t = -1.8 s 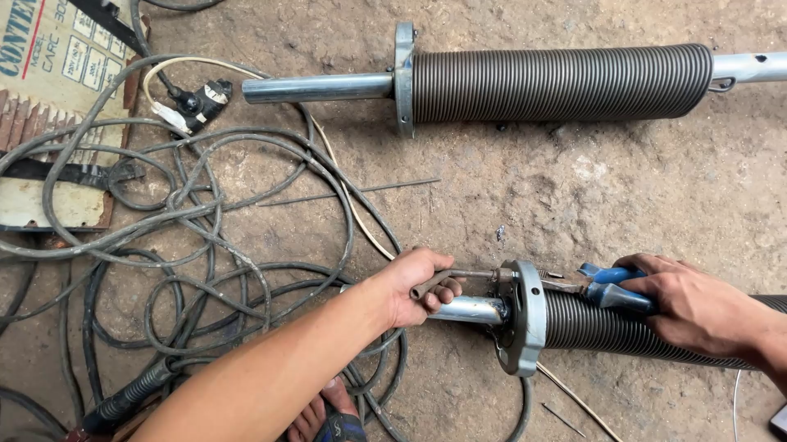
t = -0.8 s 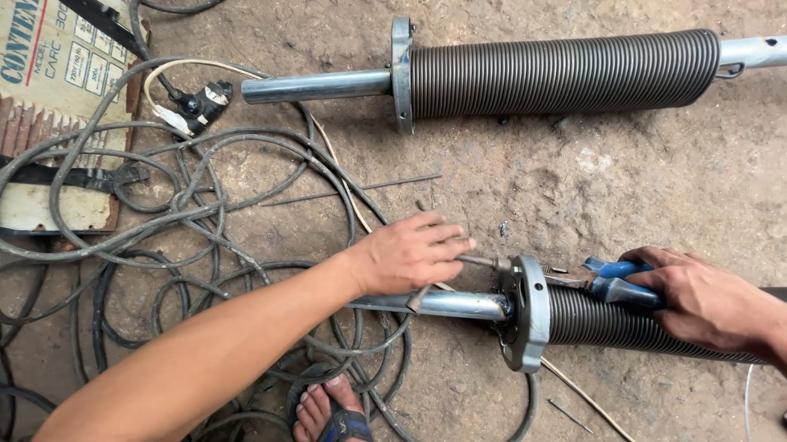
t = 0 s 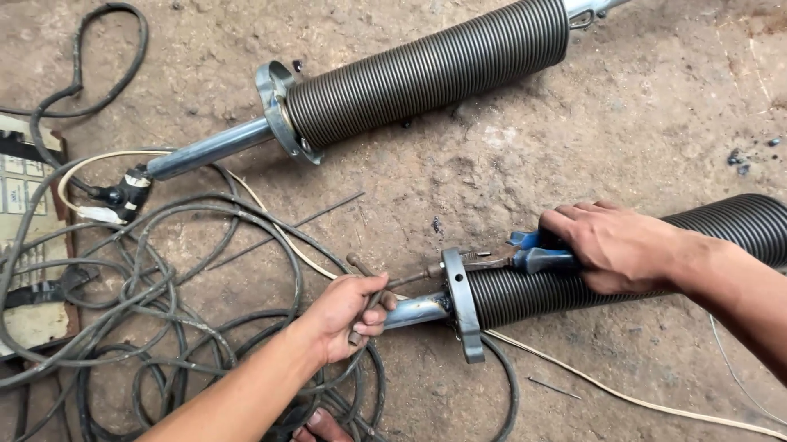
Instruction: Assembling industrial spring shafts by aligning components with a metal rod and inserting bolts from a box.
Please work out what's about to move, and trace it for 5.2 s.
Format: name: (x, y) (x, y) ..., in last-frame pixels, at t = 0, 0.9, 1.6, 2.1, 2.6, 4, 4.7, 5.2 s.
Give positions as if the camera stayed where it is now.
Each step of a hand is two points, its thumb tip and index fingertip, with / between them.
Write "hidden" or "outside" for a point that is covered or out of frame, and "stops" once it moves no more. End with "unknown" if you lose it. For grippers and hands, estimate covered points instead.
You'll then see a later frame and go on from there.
metal three-way socket wrench: (382, 289) (386, 283) (356, 271) (375, 278) (379, 265) (381, 281) (381, 277) (378, 274)
left hand: (386, 277)/(391, 304) (391, 289)/(405, 282) (366, 265)/(373, 264) (386, 272)/(395, 280) (389, 272)/(392, 264) (386, 293)/(407, 280) (391, 285)/(404, 276) (389, 282)/(402, 276)
right hand: (571, 273)/(554, 246) (580, 275)/(543, 220) (588, 268)/(545, 219) (584, 267)/(540, 222) (578, 271)/(541, 225) (594, 269)/(544, 220) stops

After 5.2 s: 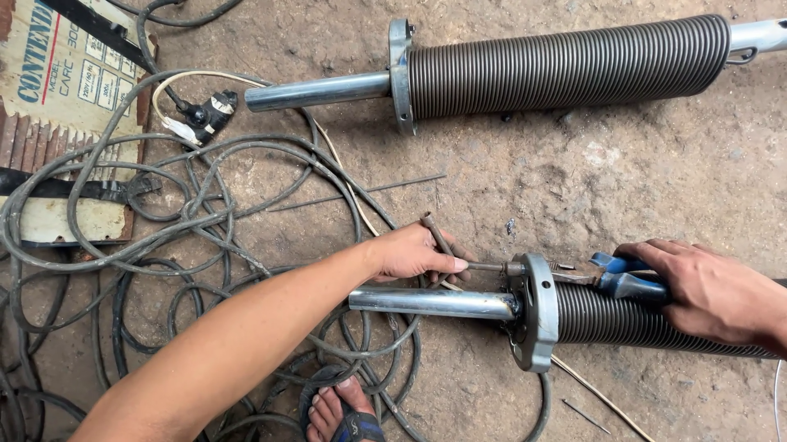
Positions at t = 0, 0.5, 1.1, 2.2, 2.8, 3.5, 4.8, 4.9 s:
metal three-way socket wrench: (451, 258) (464, 276) (453, 269) (470, 272) (454, 250) (469, 287) (451, 254) (450, 254)
left hand: (464, 268)/(474, 266) (438, 297)/(489, 270) (471, 252)/(442, 302) (468, 275)/(493, 266) (467, 259)/(475, 255) (469, 299)/(486, 289) (466, 268)/(472, 264) (467, 267)/(471, 264)

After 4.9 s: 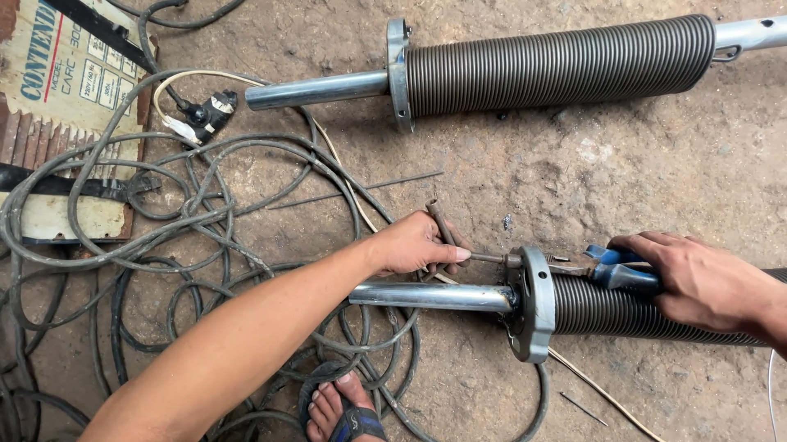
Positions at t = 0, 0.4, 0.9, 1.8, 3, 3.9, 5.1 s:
metal three-way socket wrench: (449, 246) (462, 278) (455, 272) (452, 252) (437, 236) (450, 255) (458, 266)
left hand: (466, 257)/(470, 255) (464, 287)/(484, 272) (464, 277)/(485, 276) (472, 264)/(477, 259) (451, 238)/(441, 256) (465, 260)/(462, 257) (441, 270)/(486, 260)
right hand: (663, 299)/(617, 238) (664, 300)/(616, 240) (670, 293)/(620, 238) (663, 299)/(616, 239) (642, 294)/(614, 248) (658, 296)/(616, 245) (643, 302)/(614, 246)

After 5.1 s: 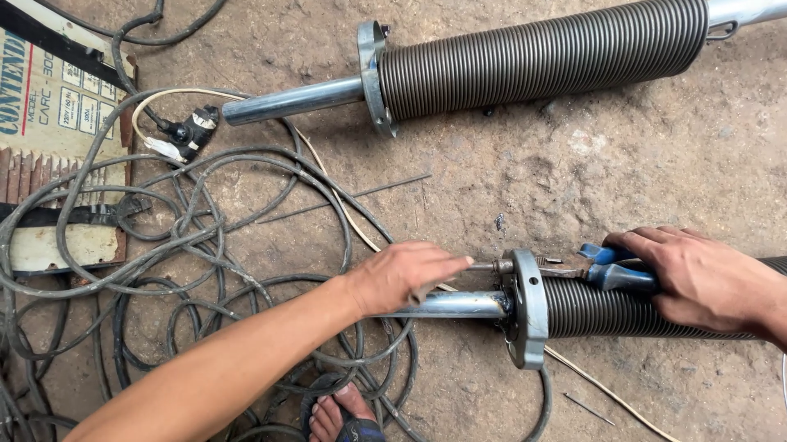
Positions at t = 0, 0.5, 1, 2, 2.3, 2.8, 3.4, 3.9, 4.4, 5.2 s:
metal three-way socket wrench: (445, 273) (442, 265) (443, 257) (438, 269) (433, 263) (438, 251) (437, 267) (438, 274) (432, 259) (439, 258)
left hand: (430, 276)/(472, 266) (444, 273)/(462, 267) (456, 270)/(461, 262) (447, 277)/(454, 275) (445, 274)/(452, 270) (453, 263)/(462, 258) (450, 282)/(463, 268) (442, 277)/(450, 279) (448, 268)/(463, 263) (453, 267)/(462, 260)
right hand: (640, 299)/(609, 240) (655, 294)/(605, 241) (640, 291)/(604, 239) (641, 296)/(605, 244) (637, 298)/(607, 241) (639, 296)/(606, 239) (645, 295)/(605, 238) (653, 295)/(605, 234) (660, 295)/(607, 235) (645, 294)/(607, 241)

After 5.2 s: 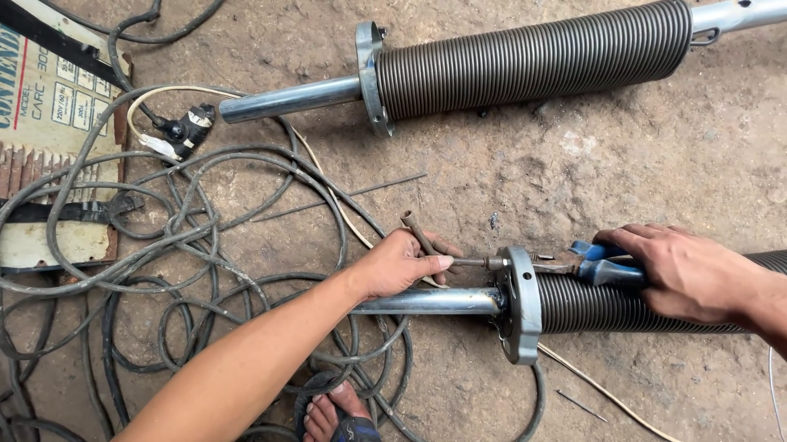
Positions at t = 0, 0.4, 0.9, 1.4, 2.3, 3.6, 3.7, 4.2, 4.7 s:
metal three-way socket wrench: (437, 254) (435, 252) (439, 253) (439, 264) (441, 270) (439, 264) (443, 266) stops
left hand: (451, 263)/(460, 257) (456, 260)/(464, 256) (454, 267)/(462, 260) (452, 276)/(461, 263) (441, 284)/(467, 275) (453, 275)/(464, 263) (455, 278)/(465, 264) (448, 280)/(464, 261) (464, 260)/(450, 284)
right hand: (638, 289)/(600, 239) (633, 292)/(597, 240) (620, 295)/(598, 245) (649, 292)/(602, 235) (647, 297)/(603, 238) (641, 292)/(603, 236) (650, 293)/(602, 236) (637, 294)/(600, 237) (646, 293)/(600, 240)

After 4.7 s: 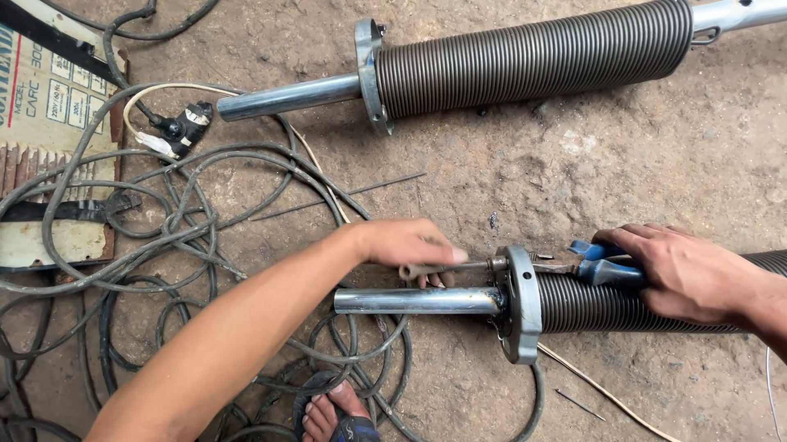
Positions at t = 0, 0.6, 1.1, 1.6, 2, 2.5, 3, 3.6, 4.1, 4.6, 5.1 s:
metal three-way socket wrench: (443, 268) (447, 265) (445, 263) (434, 257) (435, 263) (437, 261) (438, 271) (426, 271) (440, 268) (439, 264) (440, 273)
left hand: (463, 258)/(448, 282) (478, 262)/(452, 278) (466, 268)/(451, 272) (459, 249)/(445, 270) (468, 259)/(455, 271) (466, 263)/(454, 269) (471, 269)/(452, 287) (464, 265)/(440, 287) (469, 265)/(447, 283) (472, 265)/(457, 272) (479, 276)/(447, 286)

